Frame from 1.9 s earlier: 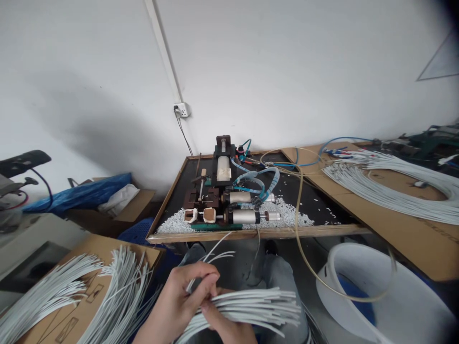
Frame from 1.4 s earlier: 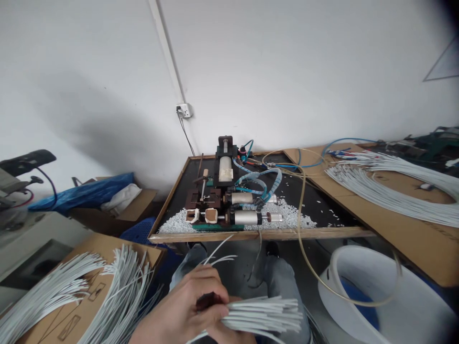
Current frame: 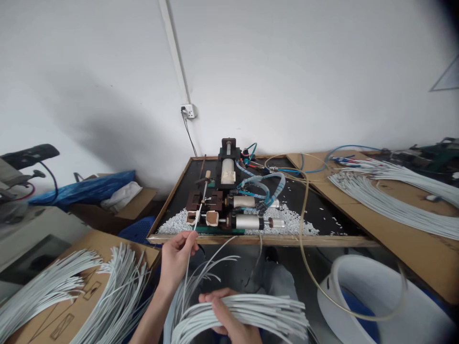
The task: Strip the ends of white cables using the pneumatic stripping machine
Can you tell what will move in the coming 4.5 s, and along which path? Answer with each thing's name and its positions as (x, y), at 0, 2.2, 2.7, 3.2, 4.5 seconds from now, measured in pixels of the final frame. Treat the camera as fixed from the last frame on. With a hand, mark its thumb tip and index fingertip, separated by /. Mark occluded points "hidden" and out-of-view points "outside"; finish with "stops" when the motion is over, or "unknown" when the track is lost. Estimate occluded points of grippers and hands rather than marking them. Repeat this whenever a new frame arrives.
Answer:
bundle of white cables: (231, 312) hidden (239, 325) (234, 320) (235, 307)
left hand: (197, 234)/(197, 244) (194, 237)/(197, 236) (232, 309)/(241, 297) (227, 290)/(230, 309) (198, 237)/(202, 241)

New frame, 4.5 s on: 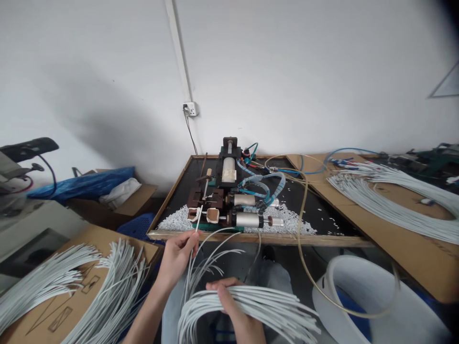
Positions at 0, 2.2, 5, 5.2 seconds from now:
right hand: (218, 283)/(212, 289) (232, 275)/(225, 283) (221, 286)/(211, 291) (221, 285)/(212, 289)

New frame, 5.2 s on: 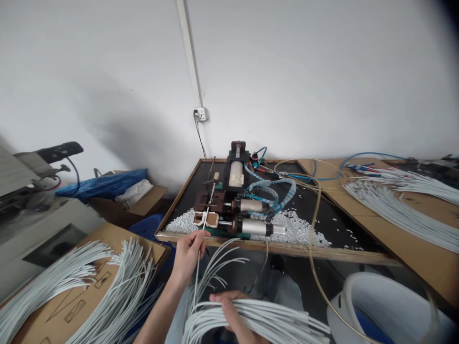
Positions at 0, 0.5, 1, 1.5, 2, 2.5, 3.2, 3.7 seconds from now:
bundle of white cables: (242, 314) (244, 309) (245, 308) (245, 309) (239, 313) (250, 324) (239, 315) hidden
left hand: (205, 230)/(210, 236) (207, 226)/(212, 232) (206, 225)/(210, 233) (206, 225)/(210, 234) (201, 244)/(208, 247) (257, 320)/(262, 323) (209, 232)/(212, 239) (206, 243)/(210, 253)
right hand: (224, 295)/(215, 297) (226, 290)/(217, 291) (225, 286)/(217, 290) (228, 286)/(218, 291) (219, 295)/(210, 303) (228, 291)/(224, 305) (219, 296)/(210, 300) unknown

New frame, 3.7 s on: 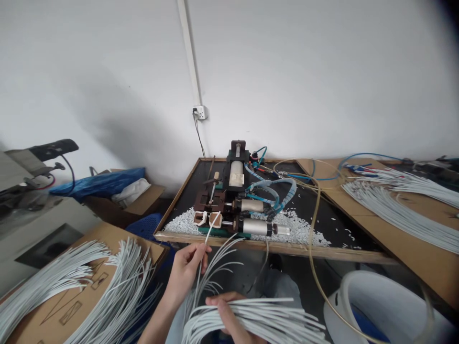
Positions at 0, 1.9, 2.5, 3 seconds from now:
left hand: (208, 244)/(211, 254) (226, 279)/(235, 264) (210, 242)/(211, 256) (209, 226)/(208, 236)

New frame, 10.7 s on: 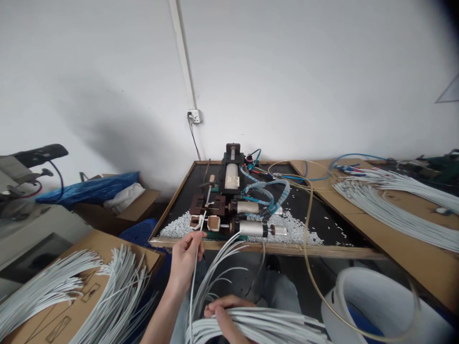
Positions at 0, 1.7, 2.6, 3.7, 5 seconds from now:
bundle of white cables: (238, 324) (237, 323) (241, 319) (242, 321) (239, 315)
left hand: (203, 231)/(206, 237) (202, 251)/(208, 257) (207, 236)/(211, 240) stops
right hand: (214, 302)/(208, 308) (211, 300)/(205, 309) (220, 294)/(213, 303) stops

